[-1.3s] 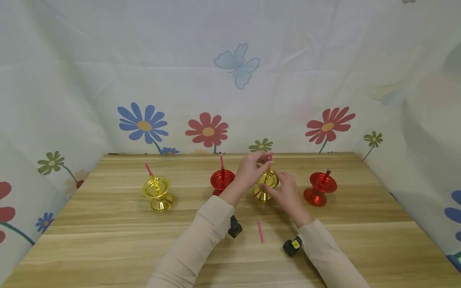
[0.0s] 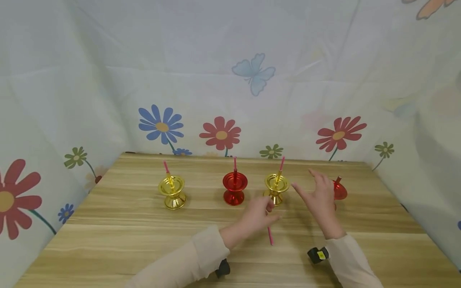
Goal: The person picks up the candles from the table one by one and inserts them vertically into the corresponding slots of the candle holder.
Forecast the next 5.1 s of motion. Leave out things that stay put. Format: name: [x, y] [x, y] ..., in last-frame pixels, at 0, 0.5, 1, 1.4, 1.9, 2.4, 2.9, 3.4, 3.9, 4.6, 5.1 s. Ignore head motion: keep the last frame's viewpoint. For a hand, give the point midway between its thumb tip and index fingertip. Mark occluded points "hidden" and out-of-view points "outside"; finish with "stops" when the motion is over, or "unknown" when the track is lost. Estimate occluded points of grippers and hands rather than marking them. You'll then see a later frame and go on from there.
pink candle: [270, 234] [270, 234] [270, 234] [270, 234] [270, 232] [270, 230] [270, 230] [270, 229] [269, 226] [275, 214] [286, 205]
red metallic candle holder: [336, 194] [336, 194] [336, 194] [336, 194] [331, 192] [332, 191] [331, 191] [325, 191] [322, 192] [320, 191] [318, 192]
left hand: [272, 211] [266, 223] [266, 232] [265, 233] [261, 232] [262, 229] [262, 229] [261, 230] [260, 228] [271, 216] [283, 206]
right hand: [295, 177] [308, 172] [325, 169] [329, 172] [324, 181] [323, 184] [322, 183] [316, 184] [313, 184] [311, 184] [309, 184]

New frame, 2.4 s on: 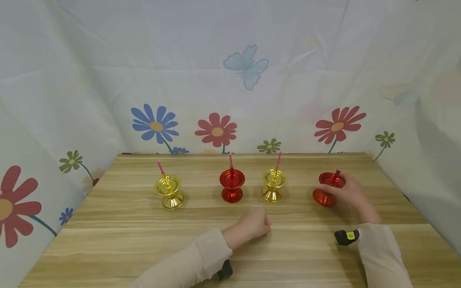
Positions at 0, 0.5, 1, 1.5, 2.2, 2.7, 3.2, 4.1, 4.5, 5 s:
pink candle: [269, 227] [269, 227] [269, 226] [267, 223] [273, 211] [284, 202] [294, 187] [316, 166] [320, 164] [325, 163]
red metallic candle holder: [329, 187] [328, 187] [322, 187] [319, 188] [317, 188] stops
left hand: [260, 226] [260, 227] [259, 227] [258, 225] [270, 213] [281, 203] [292, 189] [312, 167] [315, 164] [320, 164]
right hand: [322, 178] [321, 178] [315, 178] [312, 179] [310, 178] [308, 179] [307, 179] [303, 180] stops

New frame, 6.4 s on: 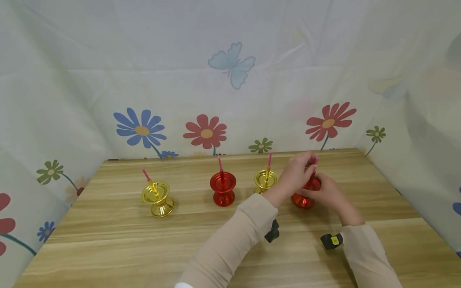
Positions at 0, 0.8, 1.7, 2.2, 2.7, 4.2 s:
left hand: [310, 163] [311, 163] [310, 164] [309, 165] [308, 165] [302, 178]

